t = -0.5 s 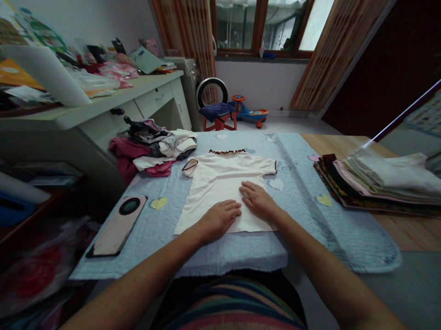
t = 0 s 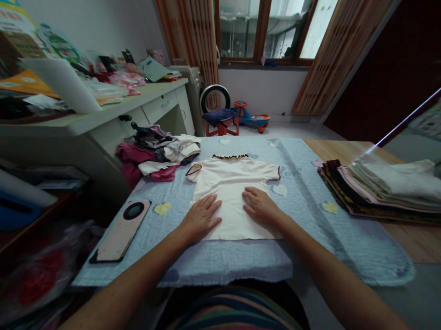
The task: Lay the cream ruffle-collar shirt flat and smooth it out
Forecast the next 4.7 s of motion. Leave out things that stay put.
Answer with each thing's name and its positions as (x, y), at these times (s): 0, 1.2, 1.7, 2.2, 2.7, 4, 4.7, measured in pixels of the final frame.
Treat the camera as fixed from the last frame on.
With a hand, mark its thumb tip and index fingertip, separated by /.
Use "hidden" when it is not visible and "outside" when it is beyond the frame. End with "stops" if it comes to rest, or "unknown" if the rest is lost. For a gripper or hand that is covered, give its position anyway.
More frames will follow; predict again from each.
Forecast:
left hand: (220, 219)/(222, 204) (197, 177)/(194, 165) (193, 173)/(191, 163) (213, 186)/(216, 185) (216, 189)/(217, 178) (213, 159)/(211, 161) (217, 163)/(214, 154)
right hand: (244, 205)/(241, 197) (227, 199)/(220, 196) (223, 198)/(220, 195) (223, 195)/(219, 190) (231, 186)/(228, 185) (231, 184)/(229, 185) (232, 186)/(231, 179)

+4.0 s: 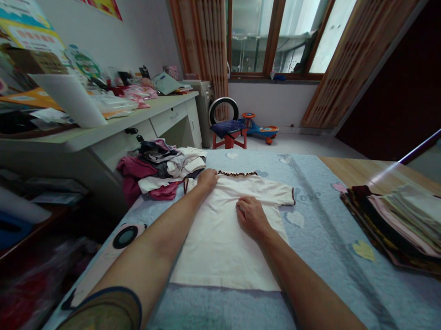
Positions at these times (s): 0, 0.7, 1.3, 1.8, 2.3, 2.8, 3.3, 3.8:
left hand: (218, 176)/(217, 177) (223, 181)/(220, 171) (241, 205)/(233, 188) (236, 192)/(231, 186) (238, 193)/(231, 184) (239, 195)/(232, 184) (234, 192)/(228, 182) (246, 202)/(244, 189)
right hand: (238, 209)/(235, 209) (238, 210)/(238, 201) (246, 205)/(253, 193) (254, 195)/(257, 194) (255, 178)/(257, 179) (259, 175)/(259, 176) (259, 176)/(259, 177) (260, 176)/(260, 172)

